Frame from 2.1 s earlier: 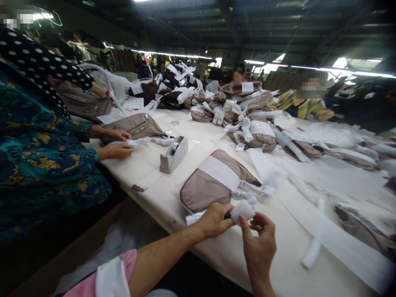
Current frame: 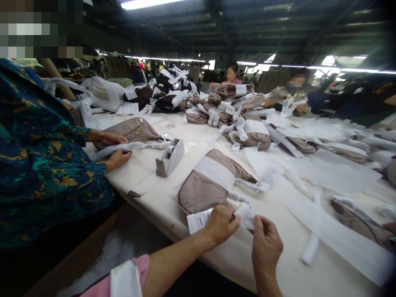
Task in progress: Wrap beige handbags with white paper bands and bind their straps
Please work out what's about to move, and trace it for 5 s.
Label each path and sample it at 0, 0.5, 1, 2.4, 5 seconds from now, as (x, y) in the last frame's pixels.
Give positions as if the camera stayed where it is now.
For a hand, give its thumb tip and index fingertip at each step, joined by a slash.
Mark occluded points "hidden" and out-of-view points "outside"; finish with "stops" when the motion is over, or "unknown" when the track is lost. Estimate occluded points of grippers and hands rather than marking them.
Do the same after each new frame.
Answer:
white paper strap wrapping strip: (245, 215) (234, 207) (235, 208) (232, 201) (226, 202)
left hand: (238, 219)/(235, 221) (235, 212)/(232, 208) (231, 222)/(226, 216) (229, 211)/(228, 197) (228, 209)/(227, 210)
right hand: (256, 217)/(256, 218) (247, 223)/(246, 222) (240, 188)/(238, 189) (235, 215)/(241, 203) (225, 203)/(229, 206)

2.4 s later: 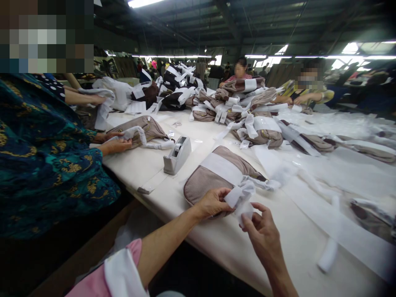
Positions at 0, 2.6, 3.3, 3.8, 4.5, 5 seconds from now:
white paper strap wrapping strip: (241, 200) (234, 202) (232, 198) (235, 193) (239, 202) (241, 209)
left hand: (238, 211)/(236, 197) (237, 209)/(236, 210) (234, 198)/(237, 201) (233, 196)/(234, 196) (231, 207)/(236, 198) (232, 214)/(240, 206)
right hand: (244, 215)/(250, 203) (234, 203)/(238, 206) (235, 200)/(235, 201) (246, 193)/(249, 189) (238, 200)/(240, 204) (241, 201)/(241, 202)

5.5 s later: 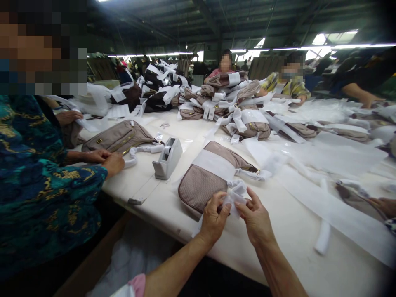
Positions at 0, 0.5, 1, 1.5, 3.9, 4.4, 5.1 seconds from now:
white paper strap wrapping strip: (233, 198) (232, 193) (229, 193) (214, 179) hidden hidden (214, 185)
left hand: (228, 205)/(226, 195) (231, 197)/(231, 199) (224, 195)/(230, 201) (216, 186)/(217, 184) unknown
right hand: (236, 201)/(246, 188) (238, 198)/(240, 189) (231, 200)/(225, 185) (214, 182)/(215, 179) (158, 159)/(157, 159) (154, 174)/(156, 178) (216, 185)/(226, 194)

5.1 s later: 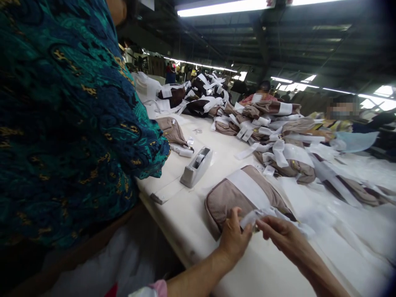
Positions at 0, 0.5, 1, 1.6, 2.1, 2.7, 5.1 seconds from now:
left hand: (248, 226)/(243, 212) (250, 230)/(250, 218) (252, 229)/(255, 218) (250, 227)/(254, 217) (256, 224)/(257, 218) (251, 221)/(251, 215) unknown
right hand: (259, 223)/(266, 239) (253, 219)/(259, 233) (254, 218)/(260, 233) (269, 232)/(266, 228) (263, 223)/(263, 219) (260, 216)/(253, 223) (178, 181)/(178, 186)

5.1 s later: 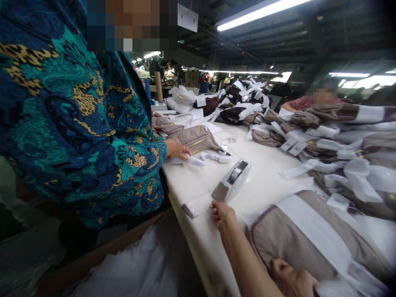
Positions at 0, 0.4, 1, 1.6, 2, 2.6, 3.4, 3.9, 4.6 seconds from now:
beige handbag with white paper band: hidden (317, 241) (305, 235) (310, 234) (309, 232) (315, 234) (321, 251) outside outside
white paper strap wrapping strip: hidden hidden (335, 288) (334, 279) (332, 275) (336, 273) outside outside hidden
right hand: (211, 195)/(211, 202) (313, 278)/outside outside outside outside/(340, 293) (351, 293)/(326, 285) outside outside outside/(385, 291)

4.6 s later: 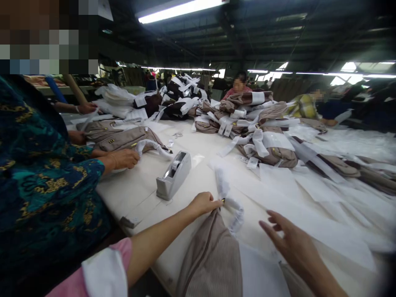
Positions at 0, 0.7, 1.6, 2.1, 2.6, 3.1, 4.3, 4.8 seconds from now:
beige handbag with white paper band: (232, 268) (247, 249) (281, 284) outside outside outside outside outside
long white paper band: (294, 210) (271, 193) (230, 199) stops
left hand: (221, 203)/(216, 204) (215, 196)/(236, 182) (238, 257)/(237, 244) (246, 248)/(242, 240) (231, 246)/(234, 240) (226, 247)/(221, 250) unknown
right hand: (266, 224)/(268, 214) (263, 204)/(245, 199) (258, 220)/(249, 212) (251, 242)/(245, 234) (236, 250)/(230, 236) (234, 251)/(228, 236) (226, 240)/(225, 234) (225, 248)/(228, 234)

